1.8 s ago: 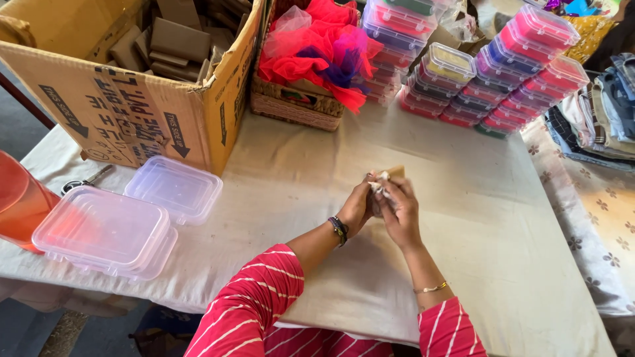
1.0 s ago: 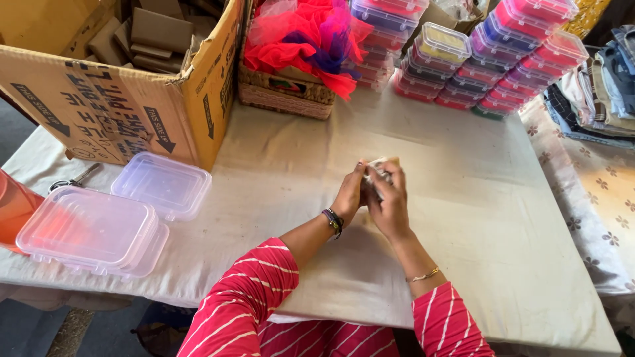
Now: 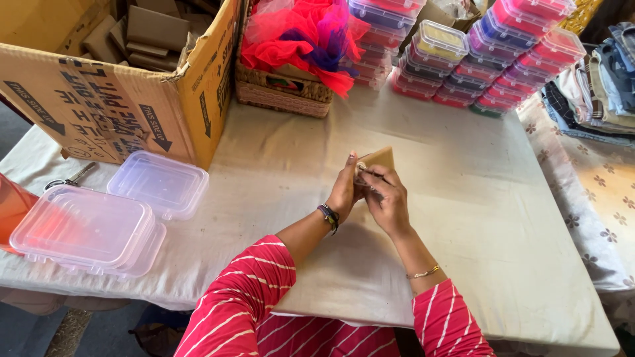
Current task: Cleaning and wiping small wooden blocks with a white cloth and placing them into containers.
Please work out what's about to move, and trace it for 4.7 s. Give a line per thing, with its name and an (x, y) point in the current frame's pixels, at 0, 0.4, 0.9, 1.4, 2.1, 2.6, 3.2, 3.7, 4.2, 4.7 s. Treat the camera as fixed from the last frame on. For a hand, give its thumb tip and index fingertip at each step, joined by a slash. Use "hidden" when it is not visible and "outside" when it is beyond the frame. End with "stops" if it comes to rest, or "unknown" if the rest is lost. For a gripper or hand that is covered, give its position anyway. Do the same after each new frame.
white cloth: (362, 172) (388, 167) (387, 168) (385, 172) (398, 167) (379, 172) (387, 184) (398, 172) (372, 175) (377, 167)
flat brown wooden block: (375, 166) (367, 171) (364, 170) (364, 167) (371, 170) (369, 177) (358, 167) (373, 190) (367, 174) (363, 181)
left hand: (354, 154)/(380, 162) (373, 170)/(381, 161) (354, 153)/(372, 149) (345, 149)/(363, 148) (377, 178)/(380, 162) (378, 185)/(383, 168) (365, 159)/(357, 144) (371, 164)/(386, 159) (353, 152)/(370, 145) (370, 164)/(378, 152)
right hand: (370, 187)/(364, 173) (385, 180)/(386, 156) (382, 179)/(383, 160) (385, 187)/(379, 168) (393, 174)/(395, 158) (378, 180)/(379, 166) (382, 180)/(382, 171) (389, 171)/(394, 159) (372, 187)/(365, 171) (388, 174)/(386, 157)

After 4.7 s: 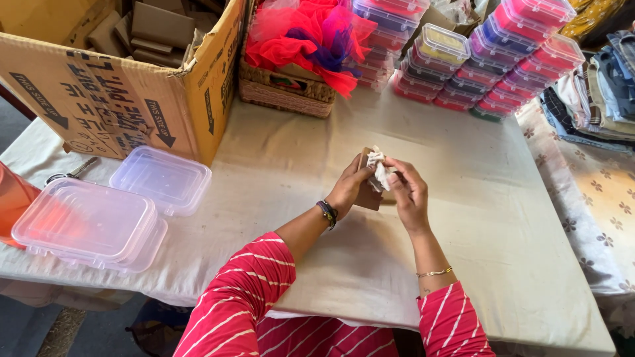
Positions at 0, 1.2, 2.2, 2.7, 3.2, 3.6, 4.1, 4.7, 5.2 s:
white cloth: (378, 170) (379, 171) (387, 168) (391, 162) (387, 173) (379, 182) (393, 164) (387, 175) (389, 185)
flat brown wooden block: (368, 181) (338, 175) stops
left hand: (371, 167)/(378, 155) (366, 157)/(374, 161) (358, 150)/(354, 155) (365, 161)/(356, 136) (373, 182)/(371, 142) (370, 182)/(379, 158) (376, 163)/(380, 177) (375, 173)/(380, 175) (368, 171)/(382, 174)
right hand: (388, 176)/(387, 160) (409, 189)/(407, 176) (422, 171)/(430, 158) (411, 174)/(420, 149) (387, 184)/(408, 158) (402, 175)/(413, 153) (401, 169)/(401, 154) (395, 178)/(392, 166) (402, 184)/(406, 160)

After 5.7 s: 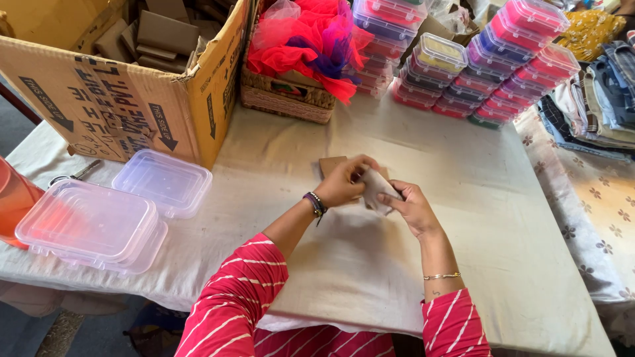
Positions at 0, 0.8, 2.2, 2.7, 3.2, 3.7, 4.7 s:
white cloth: (378, 190) (392, 183) (367, 167) (374, 165) (364, 173) (367, 178) (363, 181)
flat brown wooden block: (335, 174) (366, 172) (348, 185) (350, 188) (338, 170) (346, 175) (347, 176)
left hand: (364, 190)/(377, 174) (372, 178)/(370, 151) (348, 158)/(376, 164) (359, 162)/(381, 163) (334, 149)/(361, 151) (340, 152)/(370, 159) (338, 154)/(370, 161)
right hand: (379, 196)/(376, 188) (384, 185)/(384, 170) (369, 196)/(363, 167) (375, 196)/(369, 165) (362, 198)/(359, 171) stops

